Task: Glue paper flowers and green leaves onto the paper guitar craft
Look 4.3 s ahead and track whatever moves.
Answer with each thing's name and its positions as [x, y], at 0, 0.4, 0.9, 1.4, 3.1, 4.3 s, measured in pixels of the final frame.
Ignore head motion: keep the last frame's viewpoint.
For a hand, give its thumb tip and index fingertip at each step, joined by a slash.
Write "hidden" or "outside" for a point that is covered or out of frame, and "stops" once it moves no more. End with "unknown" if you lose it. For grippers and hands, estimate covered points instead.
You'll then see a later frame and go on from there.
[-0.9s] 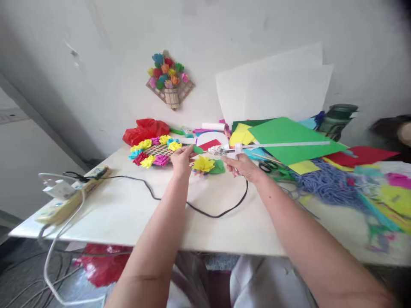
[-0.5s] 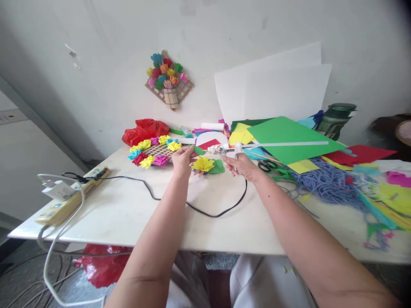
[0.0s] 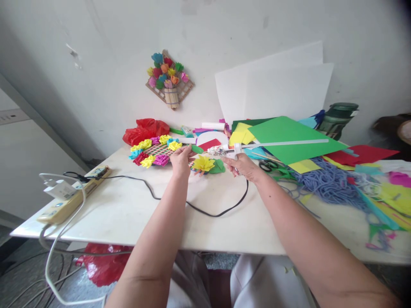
green paper leaf: [197, 150] [197, 150] [195, 149] [196, 155] [203, 173] [204, 173]
left hand: [192, 145]/[190, 148] [193, 145]/[191, 148] [191, 144]/[189, 147] [195, 151]/[192, 152] [198, 178]/[201, 179] [199, 177]/[202, 179]
right hand: [221, 158]/[229, 167] [222, 157]/[228, 165] [221, 160]/[230, 168] [229, 154]/[230, 161] [221, 152]/[225, 156] [221, 152]/[225, 157]

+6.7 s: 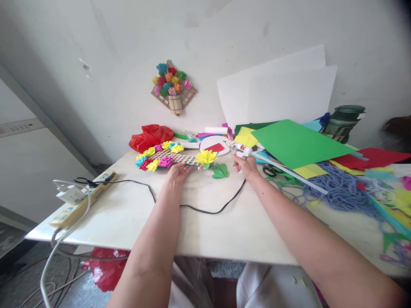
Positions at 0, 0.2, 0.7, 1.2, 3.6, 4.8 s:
white hot glue gun: [240, 151] [240, 150] [241, 150] [235, 154] [233, 167] [233, 167]
paper guitar with flowers: [170, 157] [170, 156] [166, 153] [158, 154] [167, 153] [168, 153]
left hand: [185, 164]/[184, 158] [185, 163]/[184, 158] [184, 161]/[181, 152] [185, 157]/[174, 147] [194, 158]/[183, 146] [195, 158]/[184, 146]
right hand: [232, 155]/[234, 160] [232, 155]/[234, 159] [235, 155]/[237, 156] [240, 161]/[240, 157] [224, 159]/[227, 164] [224, 159]/[228, 163]

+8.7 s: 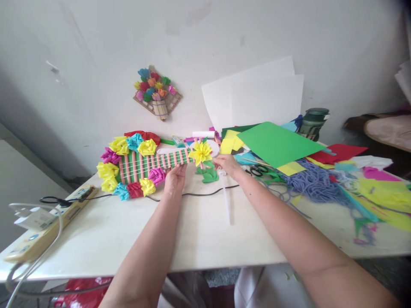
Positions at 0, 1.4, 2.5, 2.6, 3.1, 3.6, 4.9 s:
white hot glue gun: [222, 171] [222, 171] [222, 171] [222, 171] [228, 160] [233, 154] [230, 153]
paper guitar with flowers: [151, 163] [151, 164] [152, 162] [153, 163] [158, 165] [164, 166] [168, 164]
green paper leaf: [199, 171] [205, 175] [206, 178] [206, 178] [206, 178] [207, 180] [206, 188]
left hand: [180, 165]/[171, 155] [179, 168]/[172, 158] [179, 170]/[174, 161] [179, 170]/[174, 161] [181, 171]/[177, 162] [182, 174]/[181, 167] [200, 164]/[201, 167]
right hand: [214, 161]/[214, 167] [230, 161]/[226, 158] [236, 170]/[233, 163] [235, 172]/[232, 164] [231, 164]/[233, 162] [222, 161]/[225, 157] [216, 168]/[220, 162]

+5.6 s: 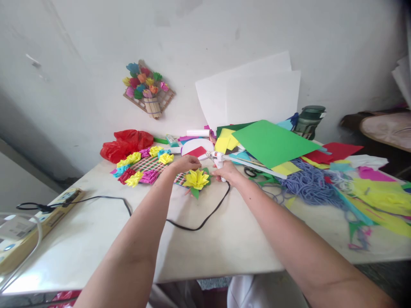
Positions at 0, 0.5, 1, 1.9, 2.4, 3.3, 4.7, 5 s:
white hot glue gun: [218, 158] [216, 157] [217, 152] [225, 152] stops
green paper leaf: [206, 173] [206, 173] [209, 171] [204, 155] [205, 156] [200, 153] stops
left hand: [201, 167]/[200, 170] [205, 167]/[204, 170] [209, 170]/[208, 170] [203, 156]/[201, 156] [206, 154]/[202, 160] [196, 153]/[194, 156] stops
right hand: [208, 173]/[214, 166] [209, 170]/[212, 163] [212, 164]/[215, 157] [211, 157]/[215, 154] [208, 159]/[211, 153] [219, 153]/[221, 161] [217, 156]/[219, 159] [217, 156]/[220, 160]

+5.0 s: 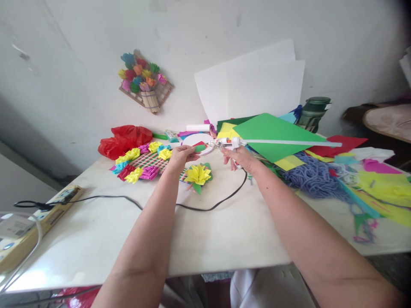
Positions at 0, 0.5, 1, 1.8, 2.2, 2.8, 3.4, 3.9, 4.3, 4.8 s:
white hot glue gun: [227, 144] [227, 145] [227, 145] [227, 145] [227, 145] [219, 140] [212, 135] [210, 133] [225, 135] [224, 144]

